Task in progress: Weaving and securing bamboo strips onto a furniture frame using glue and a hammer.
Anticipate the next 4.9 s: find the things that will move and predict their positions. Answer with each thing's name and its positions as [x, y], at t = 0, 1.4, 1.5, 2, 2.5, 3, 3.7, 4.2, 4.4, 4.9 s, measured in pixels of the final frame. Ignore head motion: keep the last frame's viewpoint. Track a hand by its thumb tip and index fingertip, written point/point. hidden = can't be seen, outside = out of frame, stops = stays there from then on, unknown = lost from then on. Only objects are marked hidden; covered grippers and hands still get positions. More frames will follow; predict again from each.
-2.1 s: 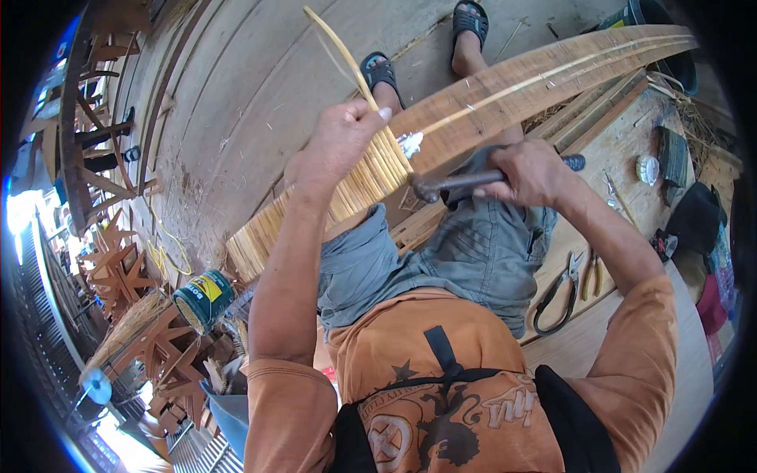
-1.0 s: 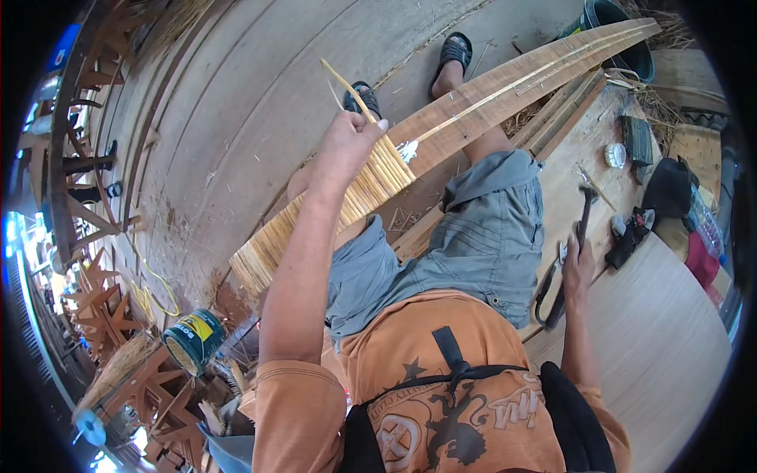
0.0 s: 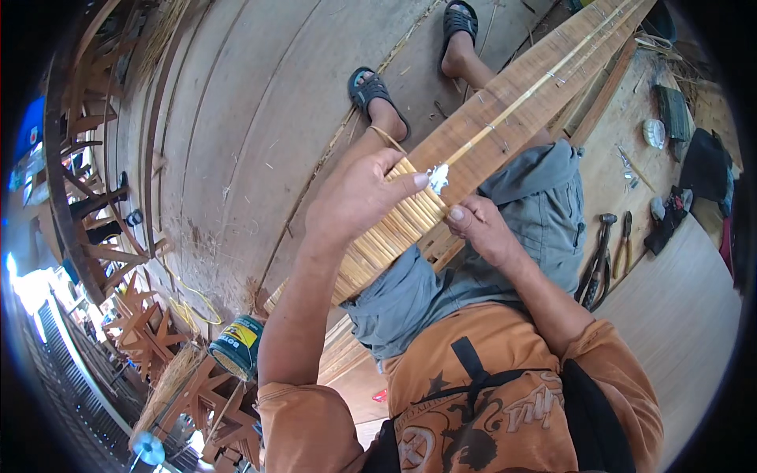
curved wooden frame piece partly wrapped in bamboo: [440, 176] [428, 168] [430, 169] [421, 148] [434, 163] [434, 162] [432, 170] [433, 169] [434, 170] [439, 176]
thin bamboo strip: [393, 142] [478, 242] [479, 242] [447, 201] [413, 161] [408, 155] [398, 127] [393, 120] [449, 204] [436, 191]
left hand: [419, 173]/[411, 175] [419, 179]/[415, 149] [419, 178]/[413, 146] [416, 174]/[408, 141] [414, 181]/[408, 158] [414, 176]/[403, 151] [404, 163]/[395, 150] [411, 153]/[412, 158] [414, 154]/[417, 158] [408, 157]/[411, 163]
right hand: [449, 206]/[444, 223] [505, 278]/[493, 286] [508, 278]/[498, 284] [471, 245]/[464, 233] [378, 109]/[381, 87] [385, 113]/[383, 97] [323, 83]/[340, 43] [435, 194]/[432, 176] [453, 203]/[445, 215] [443, 199]/[457, 230]

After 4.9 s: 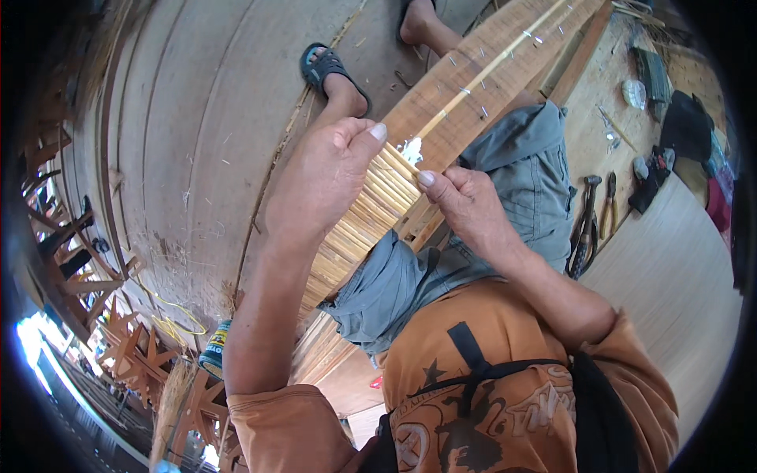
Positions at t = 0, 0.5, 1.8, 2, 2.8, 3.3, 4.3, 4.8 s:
curved wooden frame piece partly wrapped in bamboo: [413, 149] [406, 145] [408, 138] [411, 140] [406, 138] [413, 143] [396, 147] [397, 137]
thin bamboo strip: [410, 167] [452, 197] [373, 124] [380, 131] [406, 153] [416, 164] [398, 165] [473, 217]
left hand: [376, 131]/[378, 138] [401, 156]/[391, 121] [386, 154]/[377, 122] [389, 154]/[363, 114] [386, 116]/[391, 137] [390, 118]/[397, 132] [394, 135]/[392, 127] [399, 148]/[394, 119]
right hand: [420, 174]/[437, 207] [469, 208]/[472, 235] [359, 82]/[346, 71] [371, 101]/[355, 90] [412, 163]/[406, 160] [426, 175]/[415, 188] [406, 178]/[400, 184] [510, 266]/[503, 288]

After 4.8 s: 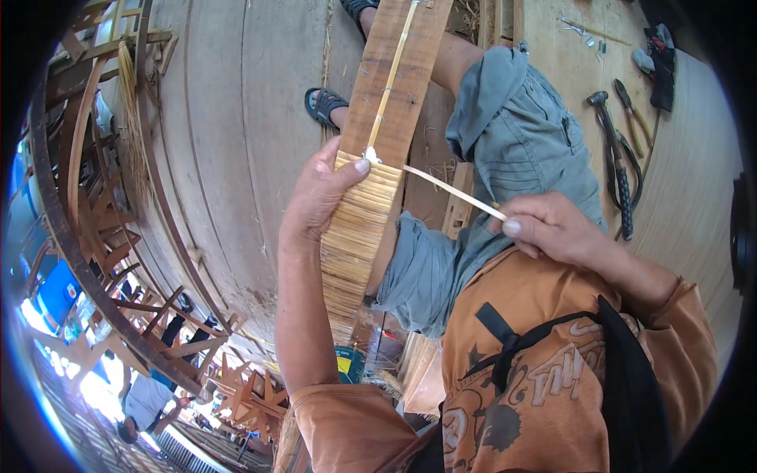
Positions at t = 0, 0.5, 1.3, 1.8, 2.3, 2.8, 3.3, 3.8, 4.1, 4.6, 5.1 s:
curved wooden frame piece partly wrapped in bamboo: [371, 153] [374, 149] [380, 142] [385, 135] [383, 139] [385, 138] [379, 146] [390, 187] [384, 172] [374, 144] [377, 144]
thin bamboo strip: [455, 193] [344, 151] [277, 117] [391, 139] [394, 152] [397, 155] [447, 176] [347, 160] [323, 136] [328, 142] [355, 148]
left hand: [369, 162]/[369, 137] [352, 161]/[340, 133] [339, 133]/[348, 145] [345, 132]/[357, 146] [364, 135]/[374, 148] [367, 136]/[376, 127] [366, 140]/[374, 133] [362, 158]/[337, 136] [359, 159]/[345, 143] [337, 138]/[340, 138] [338, 138]/[343, 143]
right hand: [505, 227]/[514, 249] [320, 125]/[319, 124] [492, 65]/[479, 62] [396, 148]/[391, 143] [402, 156]/[423, 168] [400, 157]/[412, 173] [484, 192]/[479, 207] [346, 159]/[361, 151] [334, 153]/[356, 144] [408, 115]/[433, 144] [396, 152]/[418, 174]

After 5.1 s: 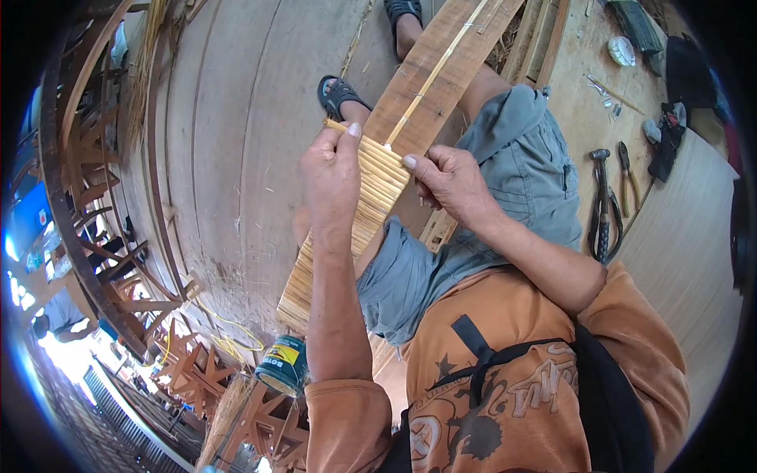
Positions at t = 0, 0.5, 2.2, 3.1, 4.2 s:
curved wooden frame piece partly wrapped in bamboo: [389, 144] [393, 144] [381, 146] [359, 142] [361, 141]
thin bamboo strip: [367, 142] [365, 139] [403, 162] hidden hidden
left hand: [354, 128]/[355, 134] [358, 123]/[363, 133] [406, 172]/[372, 159] [409, 179]/[348, 157] [419, 204]/[388, 164]
right hand: [405, 156]/[419, 182] [406, 157]/[423, 182] [436, 160]/[429, 148] [389, 139]/[379, 135] [375, 149]/[373, 138]

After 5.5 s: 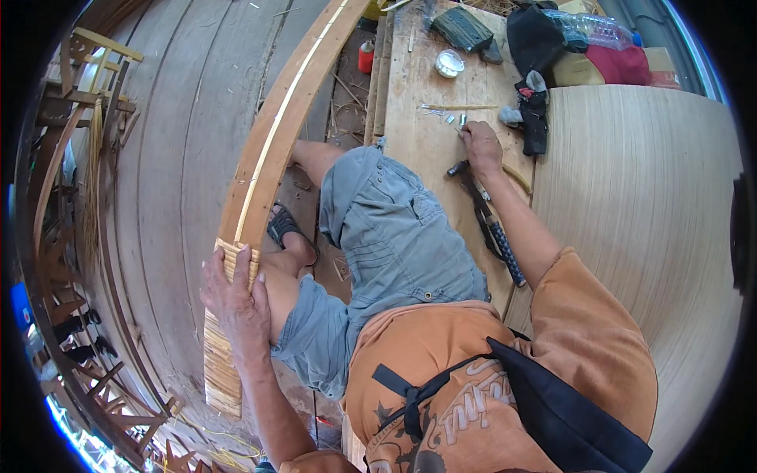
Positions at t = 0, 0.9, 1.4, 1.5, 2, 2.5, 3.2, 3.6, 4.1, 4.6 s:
thin bamboo strip: [234, 247] [249, 232] hidden hidden hidden hidden [258, 239] [246, 238] [248, 237] [254, 235]
left hand: [256, 280]/[244, 248] [272, 266]/[259, 234] [274, 242]/[259, 233] [272, 245]/[258, 234] [274, 242]/[254, 231] [271, 243]/[255, 234] [255, 246]/[249, 234] [221, 248]/[221, 238] [227, 240]/[227, 235] [239, 233]/[238, 228]
right hand: [462, 132]/[465, 130] [488, 123]/[489, 117] [360, 163]/[352, 158] [328, 187]/[319, 184] [283, 213]/[280, 210] [266, 231]/[265, 225] [267, 234]/[273, 224] [271, 233]/[282, 215] stops

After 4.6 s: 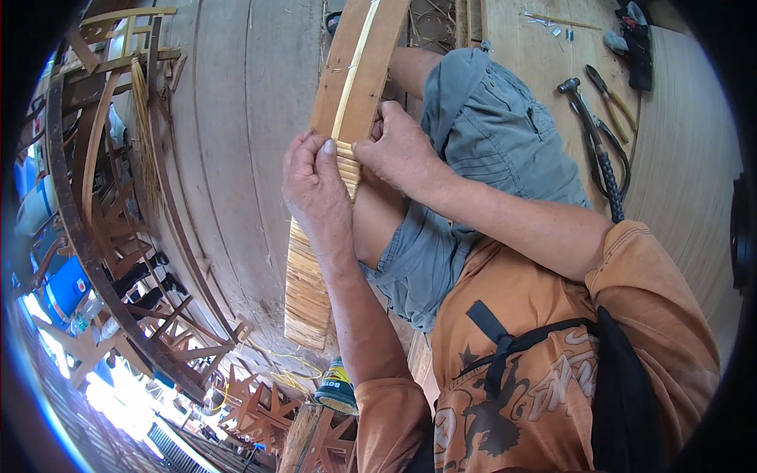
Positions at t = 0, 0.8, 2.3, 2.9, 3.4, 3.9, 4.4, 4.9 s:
curved wooden frame piece partly wrapped in bamboo: [336, 134] [335, 131] [348, 129] [347, 134] [349, 144] [343, 137] stops
hammer with dark handle: [596, 144] [596, 144] [429, 142] [428, 157] [421, 160] [440, 153] [445, 137] [425, 156]
thin bamboo strip: [343, 145] [348, 149] [361, 146] [362, 149] [362, 147] [348, 146] stops
left hand: [325, 144]/[323, 138] [331, 145]/[328, 135] [341, 145]/[335, 136] [342, 147]/[336, 138] [339, 147]/[334, 139] [378, 151]/[315, 133] stops
right hand: [362, 143]/[376, 123] [447, 105]/[445, 86] [463, 189]/[475, 184] [463, 199]/[477, 188] [461, 197]/[470, 190] [472, 198]/[479, 195] [469, 200]/[475, 185] [458, 197]/[471, 189]

